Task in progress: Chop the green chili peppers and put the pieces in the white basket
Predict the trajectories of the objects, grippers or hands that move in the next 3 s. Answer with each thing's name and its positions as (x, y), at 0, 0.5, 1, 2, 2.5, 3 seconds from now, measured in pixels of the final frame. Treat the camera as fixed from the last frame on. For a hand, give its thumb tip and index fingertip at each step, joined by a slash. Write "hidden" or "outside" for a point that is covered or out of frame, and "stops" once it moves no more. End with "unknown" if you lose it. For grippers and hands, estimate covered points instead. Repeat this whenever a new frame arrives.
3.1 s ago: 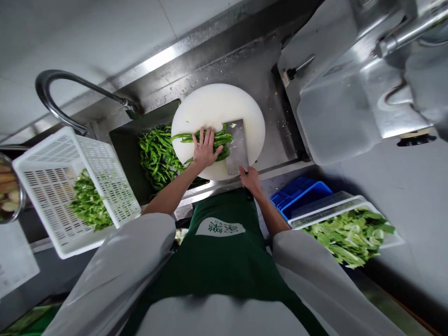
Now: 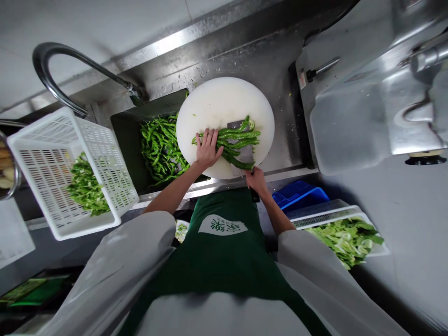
steel cleaver: (241, 151) (238, 159) (232, 159) (222, 155) (214, 151) (209, 141)
bunch of green chili peppers: (228, 144) (228, 144) (229, 143) (225, 143) (220, 140) (219, 138)
left hand: (224, 146)/(217, 129) (224, 146)/(219, 129) (220, 144)/(215, 125) (211, 144)/(206, 125) (205, 139)/(198, 121) (205, 139)/(201, 123)
right hand: (244, 169)/(247, 175) (239, 176)/(243, 184) (233, 178)/(236, 185) (222, 180)/(224, 183) (216, 174)/(219, 179) (212, 167)/(217, 171)

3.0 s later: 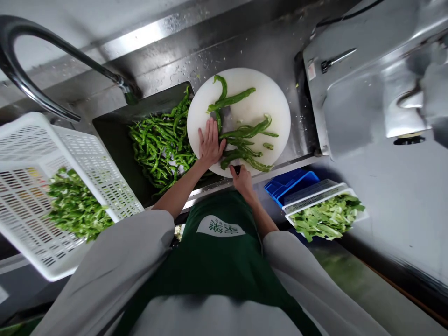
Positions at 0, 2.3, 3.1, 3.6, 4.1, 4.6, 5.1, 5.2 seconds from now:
steel cleaver: (225, 140) (288, 118) (264, 106) (262, 110) (258, 110) (245, 115) (241, 124) (235, 121)
bunch of green chili peppers: (240, 136) (257, 129) (248, 133) (245, 138) (245, 138) (241, 137) stops
left hand: (226, 139)/(217, 121) (247, 139)/(252, 135) (252, 144)/(239, 121) (252, 143)/(240, 125) (254, 147)/(235, 126) (245, 153)/(225, 132) stops
right hand: (232, 167)/(236, 171) (297, 150)/(297, 149) (292, 140)/(286, 137) (283, 130)/(282, 131) (274, 133)/(273, 134) (265, 137)/(263, 137) (262, 143)/(262, 143) (258, 143)/(258, 142)

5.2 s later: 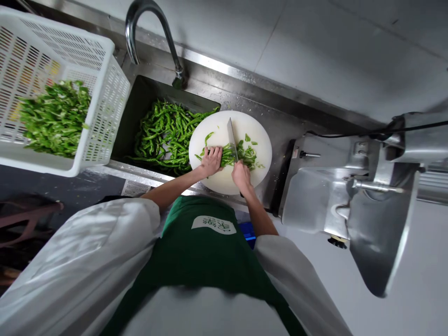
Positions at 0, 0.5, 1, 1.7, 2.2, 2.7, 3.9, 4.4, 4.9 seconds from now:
steel cleaver: (232, 141) (229, 144) (223, 147) (218, 150) (208, 150) (201, 154) (254, 153) (205, 114) (242, 119)
left hand: (223, 168)/(222, 147) (222, 169)/(215, 147) (220, 171)/(211, 150) (209, 164)/(201, 150) (203, 163)/(198, 150) (201, 165)/(196, 152) (220, 146)/(221, 136) (201, 148)/(201, 145) (224, 169)/(219, 149)
right hand: (238, 166)/(238, 167) (233, 167)/(234, 168) (229, 169)/(230, 171) (222, 173)/(224, 174) (215, 171)/(217, 172) (210, 176)/(212, 177) (256, 178)/(258, 179) (221, 139)/(224, 141) (252, 142)/(255, 143)

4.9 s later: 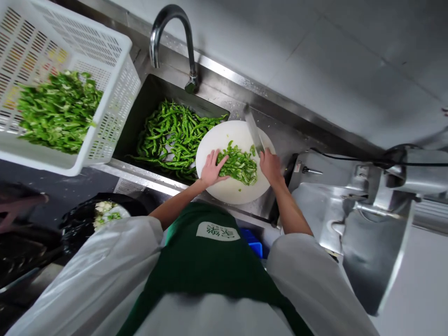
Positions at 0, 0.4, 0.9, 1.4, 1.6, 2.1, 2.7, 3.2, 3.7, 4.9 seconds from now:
steel cleaver: (253, 131) (253, 161) (263, 177) (254, 179) (258, 182) (133, 129) (209, 152) (257, 194) (250, 166) (217, 148)
bunch of green chili peppers: (237, 163) (242, 163) (245, 162) (246, 164) (249, 167) (116, 124) hidden hidden hidden hidden
left hand: (230, 178)/(227, 157) (244, 175)/(239, 155) (255, 182)/(247, 164) (255, 188)/(253, 174) (258, 190)/(258, 177) (137, 142)/(125, 124) (105, 124)/(110, 117) (234, 167)/(247, 146) (248, 174)/(253, 160) (143, 148)/(146, 145)
right hand: (261, 155)/(262, 155) (257, 184)/(257, 185) (257, 196)/(259, 200) (243, 198)/(244, 201) (244, 201)/(245, 204) (137, 169)/(140, 171) (198, 175)/(206, 184) (245, 204)/(244, 212) (237, 181)/(237, 188) (211, 172)/(214, 175)

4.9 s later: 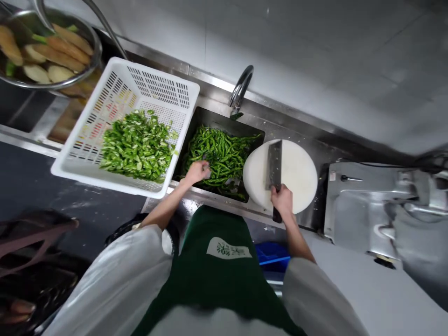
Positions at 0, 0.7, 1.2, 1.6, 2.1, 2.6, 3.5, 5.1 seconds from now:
steel cleaver: (274, 165) (295, 187) (295, 185) (294, 185) (290, 182) (303, 186) (315, 192) (315, 191)
handful of long green chili peppers: hidden hidden (226, 166) (220, 151) (222, 146) (241, 143) (275, 173) (280, 174)
left hand: (206, 169)/(207, 166) (237, 172)/(238, 160) (228, 169)/(228, 159) (224, 155)/(224, 150) (225, 144)/(225, 140) (253, 145)/(246, 144) (284, 176)/(290, 171) (307, 150)/(301, 148)
right hand: (272, 187)/(273, 189) (290, 204)/(291, 208) (291, 203)/(293, 209) (290, 203)/(289, 206) (288, 201)/(288, 202) (304, 204)/(301, 207) (314, 210)/(310, 211) (313, 209)/(310, 210)

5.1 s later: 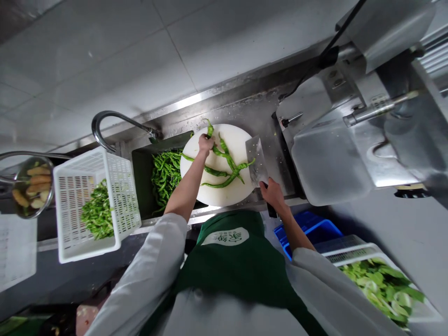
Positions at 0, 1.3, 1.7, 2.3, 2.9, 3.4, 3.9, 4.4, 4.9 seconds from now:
steel cleaver: (257, 161) (258, 161) (257, 161) (262, 157) (264, 157) (265, 158) (255, 155) (237, 156) (246, 154)
right hand: (261, 182)/(263, 183) (261, 182)/(264, 183) (263, 182)/(265, 183) (269, 180)/(272, 181) (269, 180)/(272, 181) (270, 180)/(273, 181) (265, 179)/(268, 179) (253, 179)/(256, 179) (260, 177)/(264, 178)

